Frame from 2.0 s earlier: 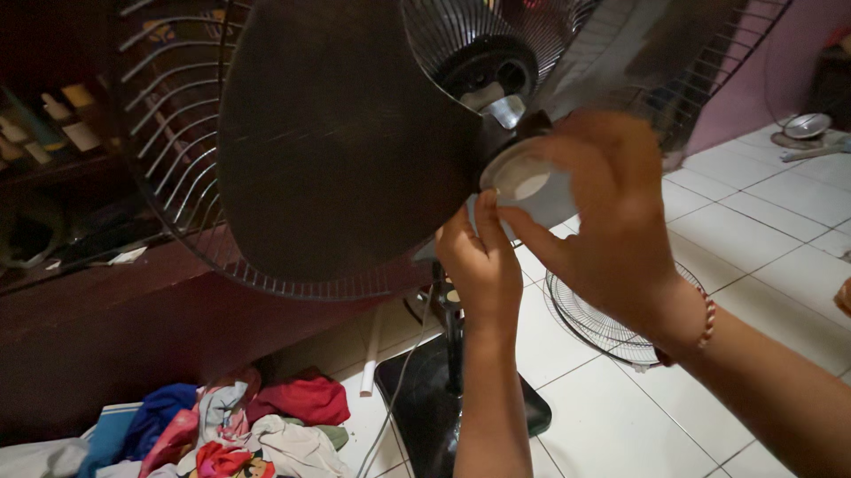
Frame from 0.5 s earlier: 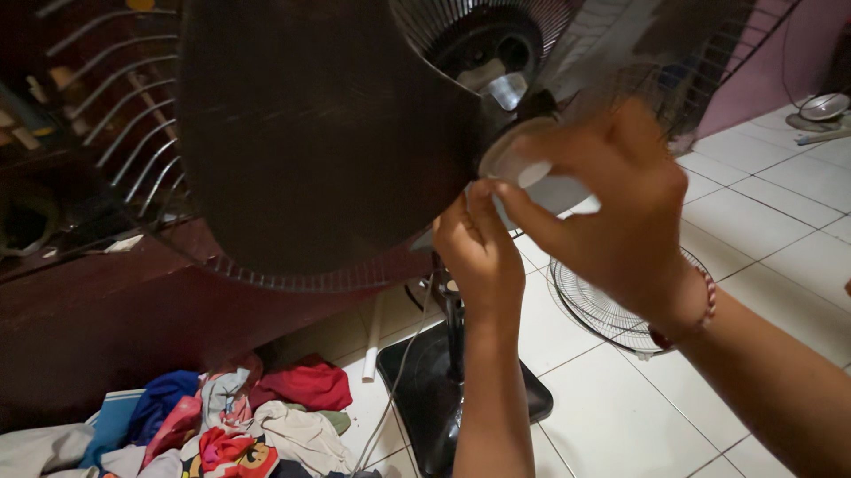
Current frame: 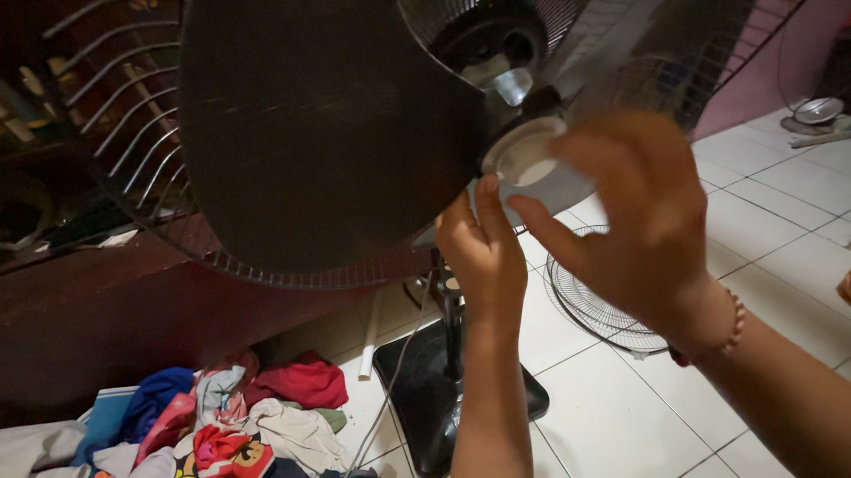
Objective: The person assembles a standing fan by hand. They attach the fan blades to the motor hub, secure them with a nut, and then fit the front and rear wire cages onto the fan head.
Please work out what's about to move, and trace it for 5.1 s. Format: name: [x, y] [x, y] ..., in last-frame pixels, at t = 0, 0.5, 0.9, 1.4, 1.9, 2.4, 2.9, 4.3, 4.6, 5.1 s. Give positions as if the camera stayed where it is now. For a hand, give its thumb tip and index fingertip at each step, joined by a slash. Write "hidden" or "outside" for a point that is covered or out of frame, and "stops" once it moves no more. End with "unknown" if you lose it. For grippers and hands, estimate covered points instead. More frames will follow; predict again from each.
translucent white plastic blade nut: [525, 151] [526, 150] [528, 146] [528, 143] [533, 145] [531, 153] [527, 150] [546, 149] [538, 154] [534, 162]
dark plastic fan blades: [509, 123] [510, 122] [512, 116] [513, 116] [517, 115] [518, 120] [514, 115] [533, 121] [526, 125] [519, 135]
left hand: [488, 175]/[510, 195] [490, 175]/[505, 185] [490, 177]/[503, 173] [493, 176]/[507, 166] [499, 180]/[504, 170] [503, 178]/[508, 178] [495, 176]/[503, 177] [499, 186]/[505, 185] [495, 191]/[496, 184] [494, 194]/[502, 185]
right hand: [518, 189]/[555, 144] [518, 178]/[544, 140] [514, 174]/[563, 149] [530, 173]/[516, 154] [522, 161]/[568, 139] [528, 195]/[542, 167] [522, 181]/[546, 158] [544, 165]/[568, 164] [521, 177]/[565, 173] [536, 181]/[538, 158]

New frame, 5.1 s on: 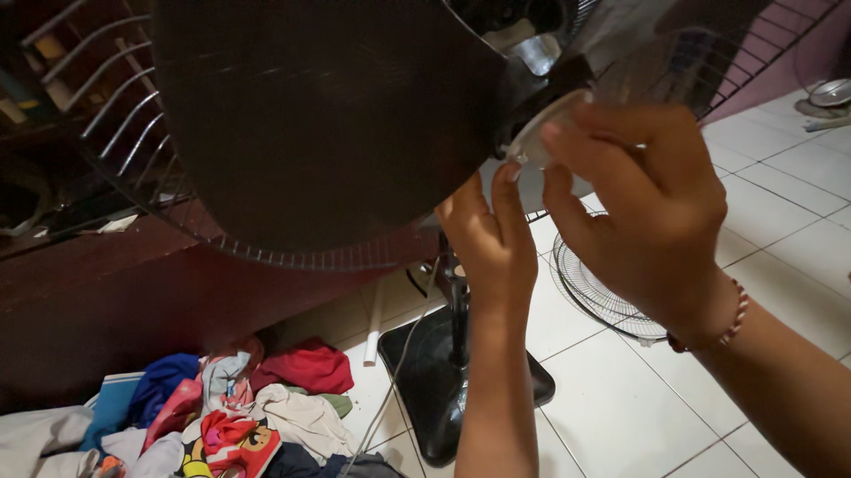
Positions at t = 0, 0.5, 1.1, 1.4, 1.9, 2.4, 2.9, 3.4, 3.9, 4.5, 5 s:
translucent white plastic blade nut: [549, 129] [620, 145] outside outside hidden hidden hidden outside outside outside outside
dark plastic fan blades: [535, 96] [564, 83] [481, 17] stops
left hand: [505, 167]/[513, 158] [541, 196]/[487, 136] outside unknown
right hand: [551, 151]/[554, 124] [618, 166]/[628, 137] outside outside unknown

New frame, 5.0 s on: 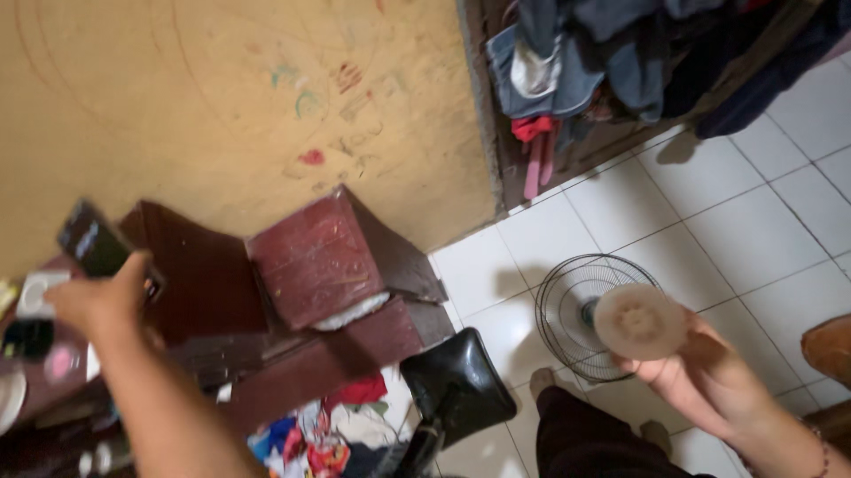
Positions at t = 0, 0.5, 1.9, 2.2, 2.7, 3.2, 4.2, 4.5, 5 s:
translucent white plastic blade nut: [640, 321] [641, 300] [563, 280] [585, 282] [742, 299] [750, 345] [606, 335] [599, 334] [624, 308]
black smartphone: [109, 250] [332, 317] [337, 384] [337, 385] [328, 378] stops
left hand: [141, 249]/[65, 280] [364, 330]/[322, 349] [359, 373]/[331, 403] [366, 370]/[336, 407] [608, 350]/[569, 344] outside [701, 422]/[664, 403] [699, 422]/[661, 407] [722, 419]/[686, 398]
right hand: [690, 329]/[628, 304] [678, 307]/[635, 300] [590, 290]/[578, 291] [614, 295]/[592, 289] [765, 316]/[735, 297] [766, 356]/[755, 353] [604, 338]/[604, 335] [605, 337]/[607, 336] [685, 376]/[679, 368]

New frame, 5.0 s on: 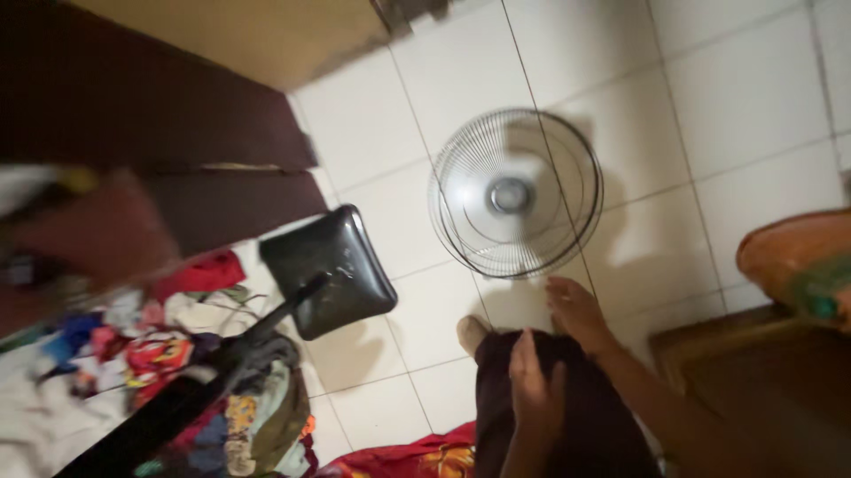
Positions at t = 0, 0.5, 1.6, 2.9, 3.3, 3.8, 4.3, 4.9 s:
left hand: [561, 364]/[526, 332] outside outside outside outside outside outside outside
right hand: [551, 293]/[550, 280] [551, 386]/[538, 353] outside outside outside outside outside outside

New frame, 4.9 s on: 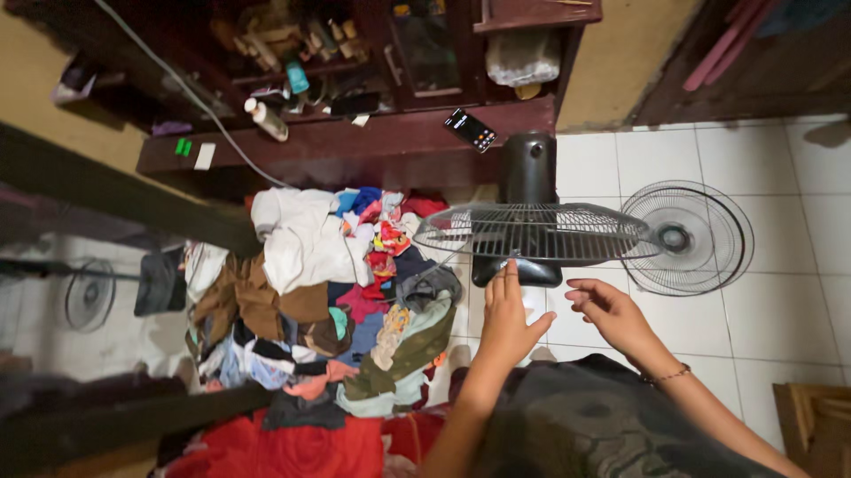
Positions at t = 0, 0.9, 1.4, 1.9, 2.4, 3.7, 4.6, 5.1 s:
dark plastic fan blades: [535, 235] [535, 235] [535, 235] [540, 217] [506, 213] [512, 219] stops
left hand: [554, 315]/[512, 261] [462, 303]/[459, 251] [499, 279]/[503, 230] [507, 226]/[527, 196] [500, 211]/[513, 184] [491, 220]/[486, 204] [499, 211]/[484, 203] [479, 212]/[490, 203]
right hand: [581, 304]/[570, 286] [513, 317]/[513, 300] [533, 296]/[535, 281] [521, 278]/[522, 258] [487, 243]/[489, 239] [508, 237]/[502, 232] [503, 233]/[505, 223] [507, 230]/[511, 218]

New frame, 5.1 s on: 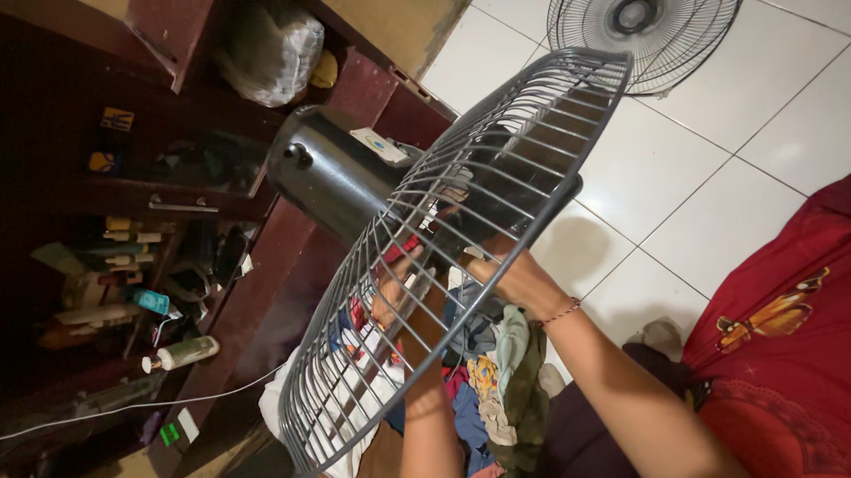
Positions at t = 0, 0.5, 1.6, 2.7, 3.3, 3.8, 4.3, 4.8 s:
dark plastic fan blades: [452, 239] [447, 242] [457, 242] [465, 232] [472, 250] stops
left hand: [412, 286]/[415, 257] [440, 269]/[414, 256] [443, 281]/[420, 256] [438, 273]/[421, 241] [419, 284]/[414, 254] [421, 293]/[421, 264] stops
right hand: [467, 262]/[457, 242] [467, 265]/[453, 250] [457, 256]/[443, 227] [477, 265]/[461, 253] [479, 236]/[465, 240] [494, 290]/[471, 236] [471, 240]/[461, 246] [469, 254]/[469, 256]

